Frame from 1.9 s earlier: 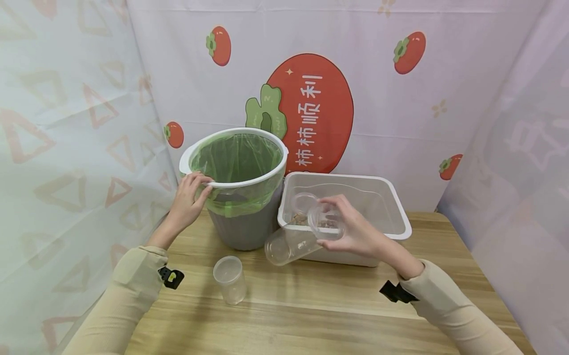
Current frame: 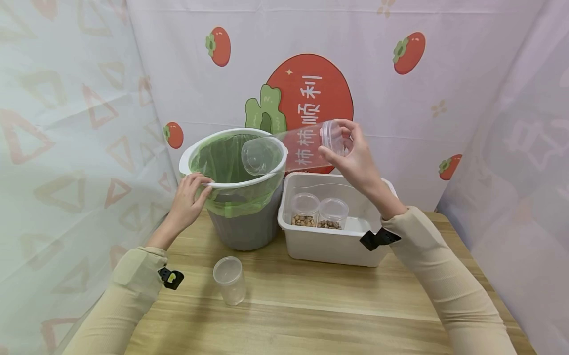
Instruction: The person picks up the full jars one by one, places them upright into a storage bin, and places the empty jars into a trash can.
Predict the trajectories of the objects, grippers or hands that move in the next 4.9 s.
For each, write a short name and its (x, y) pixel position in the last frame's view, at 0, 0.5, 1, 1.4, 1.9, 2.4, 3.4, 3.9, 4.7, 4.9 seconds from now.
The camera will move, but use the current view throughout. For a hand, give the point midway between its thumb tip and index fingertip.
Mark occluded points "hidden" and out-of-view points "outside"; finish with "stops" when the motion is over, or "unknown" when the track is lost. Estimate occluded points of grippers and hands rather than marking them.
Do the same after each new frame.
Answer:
tall clear empty plastic jar: (295, 148) (283, 144) (272, 148) (267, 152) (263, 158) (263, 171) stops
right hand: (328, 135) (308, 128) (291, 130) (282, 133) (267, 138) (267, 147) (258, 186) (244, 220) (225, 261) (223, 267)

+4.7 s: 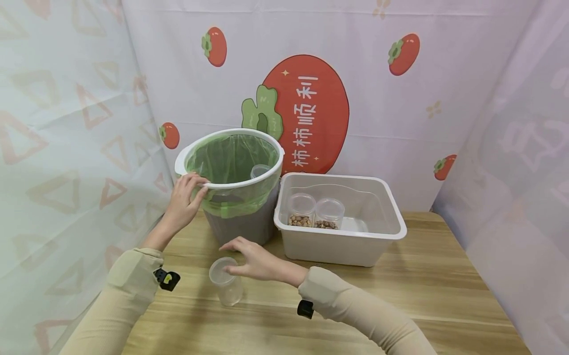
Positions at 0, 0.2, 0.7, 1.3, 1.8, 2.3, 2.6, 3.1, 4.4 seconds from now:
frosted empty plastic jar: (227, 281) (227, 281) (227, 281) (226, 282) (226, 283) (229, 279) (233, 273) (238, 259) (262, 213)
right hand: (221, 262) (219, 267) (215, 273) (212, 279) (214, 279) (220, 274) (225, 267) (235, 252) (275, 205)

